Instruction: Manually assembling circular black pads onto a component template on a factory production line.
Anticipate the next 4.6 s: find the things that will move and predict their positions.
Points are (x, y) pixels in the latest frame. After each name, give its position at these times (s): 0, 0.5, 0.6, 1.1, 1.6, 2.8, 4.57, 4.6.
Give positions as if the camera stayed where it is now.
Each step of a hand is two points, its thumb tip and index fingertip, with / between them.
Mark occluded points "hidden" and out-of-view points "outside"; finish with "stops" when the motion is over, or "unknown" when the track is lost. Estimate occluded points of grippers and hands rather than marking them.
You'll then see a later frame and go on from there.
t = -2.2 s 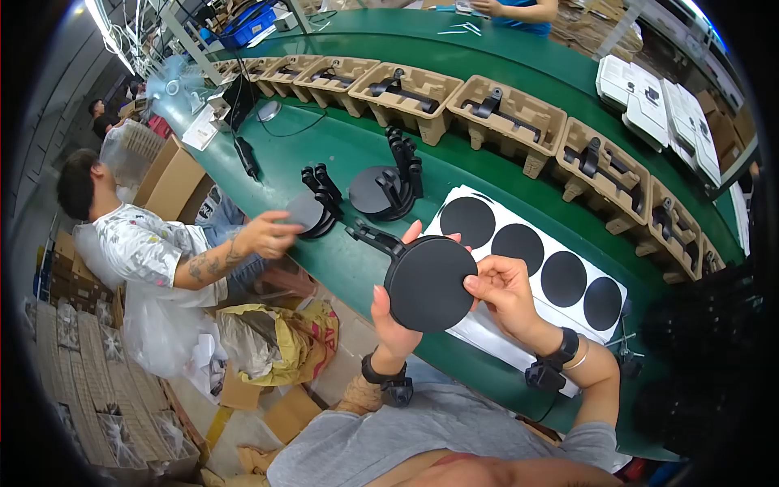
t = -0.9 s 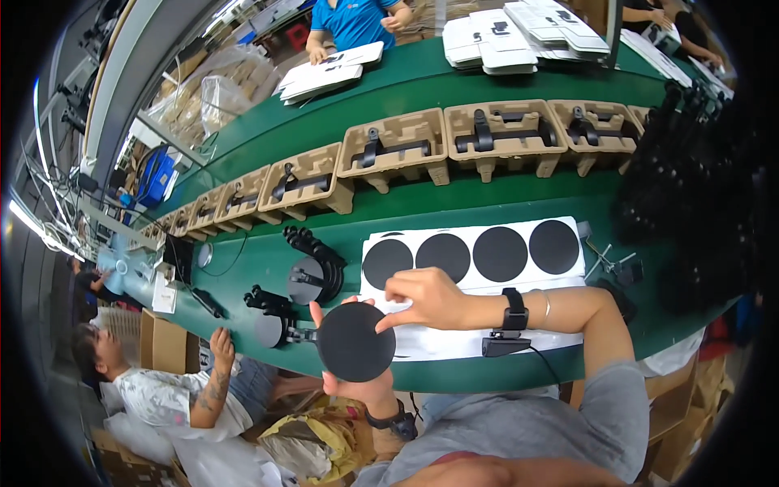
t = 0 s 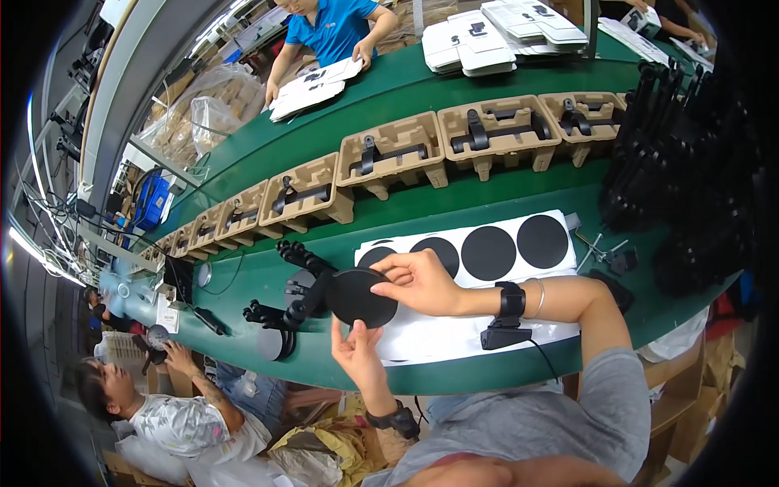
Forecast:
black round stand base with hinged arm: (358, 297) (408, 99) (409, 113) (421, 121) (444, 88) hidden hidden hidden
empty white backing sheet: (450, 336) (450, 336) (450, 336) (450, 336) (450, 336) (417, 322) hidden hidden
left hand: (359, 320)/(340, 305) (426, 312)/(406, 288) (426, 312)/(406, 287) unknown
right hand: (378, 288)/(373, 274) (412, 96)/(413, 94) (419, 103)/(418, 101) (430, 128)/(430, 127) (452, 91)/(457, 85) (560, 311)/(540, 265) (656, 308)/(654, 297) (660, 316)/(658, 304)

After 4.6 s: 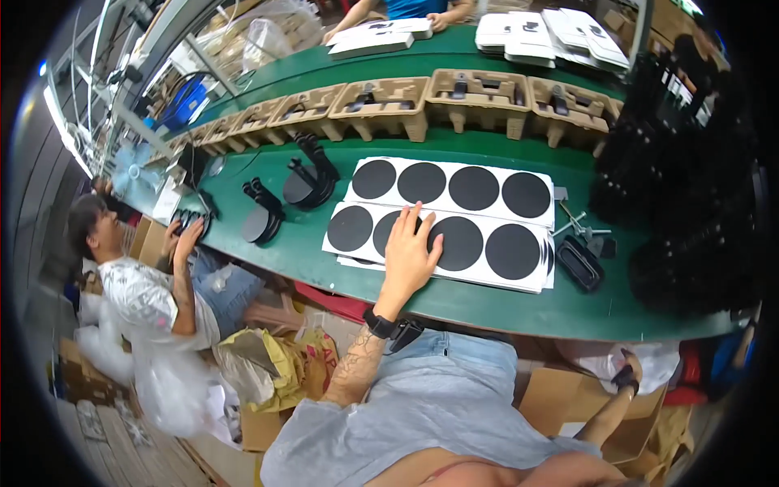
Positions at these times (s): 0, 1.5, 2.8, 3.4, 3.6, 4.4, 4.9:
black round stand base with hinged arm: (256, 224) (256, 224) (241, 204) (219, 242) (237, 228) (266, 198) (251, 192)
round black adhesive pad: (512, 252) (544, 235) (414, 146) (356, 209) (330, 211) (313, 222) (295, 218)
left hand: (439, 237)/(433, 216) (470, 211)/(465, 191) (274, 205)/(249, 200) (230, 238)/(215, 235) (217, 250)/(229, 210) (249, 223)/(292, 178) (239, 226)/(284, 174)
right hand: (623, 365)/(625, 354) (544, 219)/(532, 210) (438, 143)/(450, 143) (374, 212)/(385, 212) (349, 208)/(360, 207) (334, 206)/(343, 208) (323, 211)/(333, 210)

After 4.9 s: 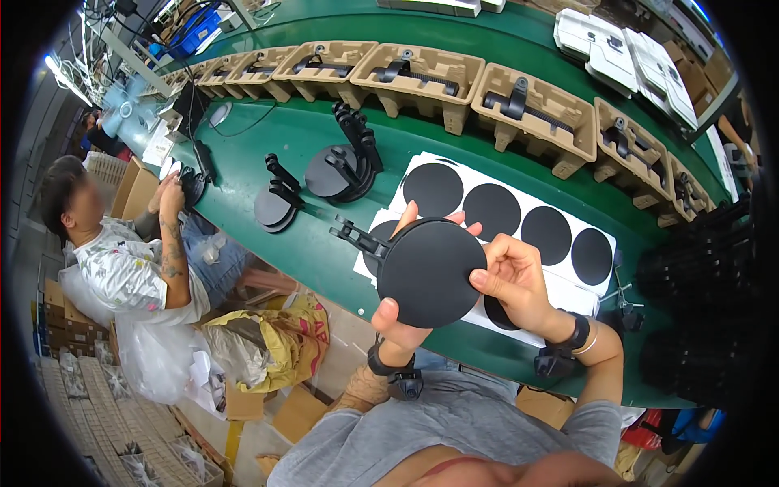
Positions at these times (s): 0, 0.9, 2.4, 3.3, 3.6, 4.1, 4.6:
black round stand base with hinged arm: (427, 270) (386, 260) (580, 143) hidden hidden hidden hidden
round black adhesive pad: (432, 274) (389, 262) hidden hidden hidden hidden hidden
small black oblong case: hidden hidden hidden hidden (585, 310) (574, 330) (557, 335)
left hand: (370, 299)/(411, 199) (342, 279)/(368, 198) (436, 266)/(429, 230) (411, 248)/(404, 210) unknown
right hand: (475, 275)/(484, 274) (435, 259)/(468, 254) (595, 147)/(595, 141) (549, 322)/(588, 288) (570, 356)/(574, 316) (567, 364)/(564, 340) (395, 265)/(396, 253)

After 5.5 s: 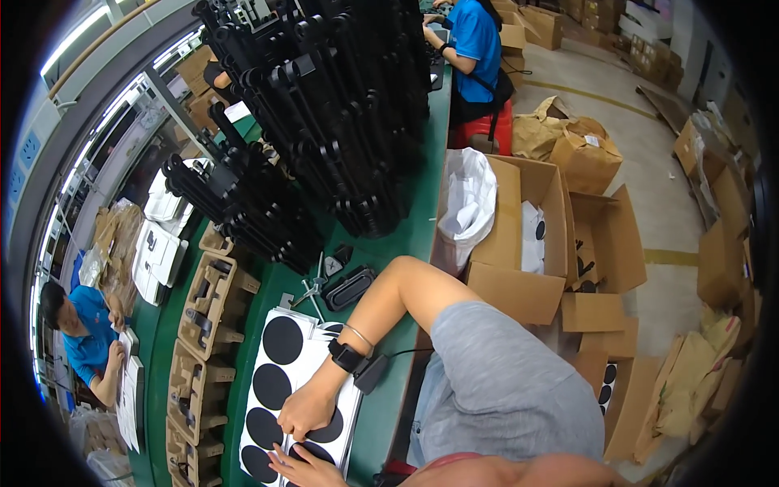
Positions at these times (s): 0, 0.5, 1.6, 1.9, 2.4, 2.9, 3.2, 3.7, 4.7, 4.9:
round black adhesive pad: (321, 421) (288, 409) (253, 456) (257, 444) (224, 481) outside outside outside outside outside
left hand: (293, 445)/(275, 446) (309, 434)/(288, 435) outside outside outside outside outside outside outside outside
right hand: (310, 434)/(306, 434) (294, 380)/(285, 388) (283, 419)/(273, 422) (282, 421)/(273, 422) (261, 441)/(253, 437) outside outside (297, 482)/(295, 476) (322, 482)/(298, 468) outside

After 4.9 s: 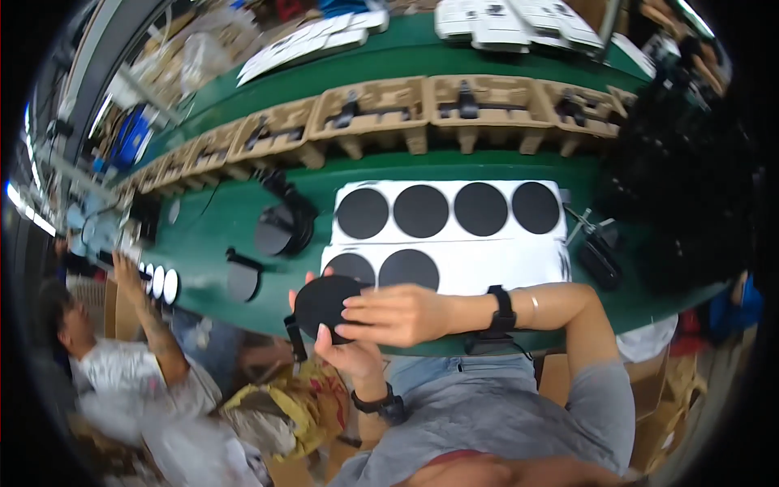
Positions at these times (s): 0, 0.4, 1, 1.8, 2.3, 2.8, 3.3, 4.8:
black round stand base with hinged arm: (329, 309) (393, 138) hidden hidden hidden hidden hidden hidden
round black adhesive pad: (331, 309) (395, 139) hidden hidden hidden hidden hidden hidden
black round stand base with hinged arm: (242, 281) (242, 281) (242, 281) (211, 270) (281, 299) (304, 271) (282, 284) (236, 315)
round black adhesive pad: (408, 273) (408, 273) (408, 273) (408, 273) (408, 273) (377, 271) (319, 230) (270, 301)
left hand: (308, 332)/(293, 288) (363, 294)/(366, 242) (205, 264)/(187, 257) (214, 279)/(203, 261) (277, 312)/(281, 265) (297, 265)/(303, 233) (273, 283)/(285, 237) (252, 320)/(242, 266)
right hand: (367, 338)/(345, 321) (417, 144)/(414, 122) (503, 94)/(502, 93) (524, 111)/(528, 108) (375, 280)/(352, 271) (388, 252)/(364, 248) (366, 226)/(380, 215) (301, 285)/(319, 267)

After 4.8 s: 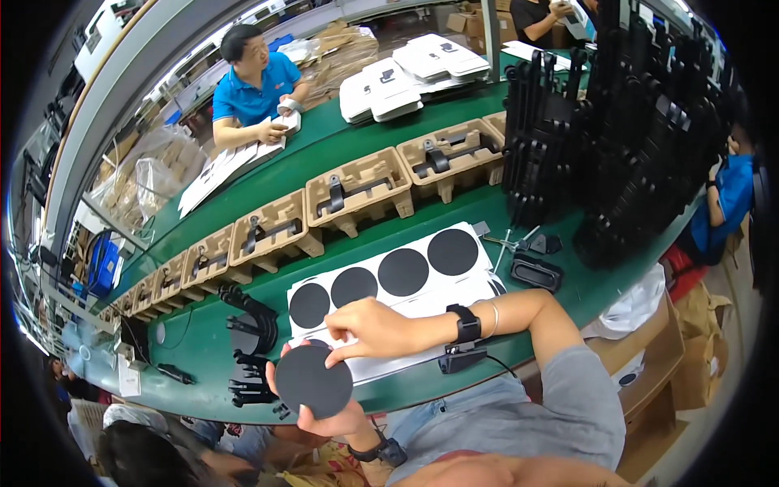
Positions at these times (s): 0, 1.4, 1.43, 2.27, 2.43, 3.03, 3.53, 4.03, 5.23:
black round stand base with hinged arm: (312, 382) (385, 156) (385, 159) hidden hidden hidden hidden hidden hidden
round black adhesive pad: (334, 346) (334, 346) (334, 346) (334, 346) (334, 346) (337, 332) (322, 314) (277, 375) (244, 318)
black round stand base with hinged arm: (247, 377) (247, 377) (247, 377) (247, 377) (247, 377) (247, 377) (247, 377) (247, 377) (219, 399)
left hand: (299, 408)/(268, 361) (360, 336)/(342, 323) (360, 336)/(343, 323) (376, 330)/(344, 326) (393, 318)/(355, 313) (403, 324)/(366, 312) (381, 307)/(367, 303) (308, 392)/(319, 396) (222, 425)/(192, 383)
right hand: (333, 362)/(344, 340) (388, 143)/(389, 141) (388, 145)/(389, 142) (382, 255)/(359, 252) (379, 304)/(362, 304) (392, 301)/(379, 299) (390, 280)/(378, 277) (384, 306)/(376, 294) (379, 287)/(376, 279)

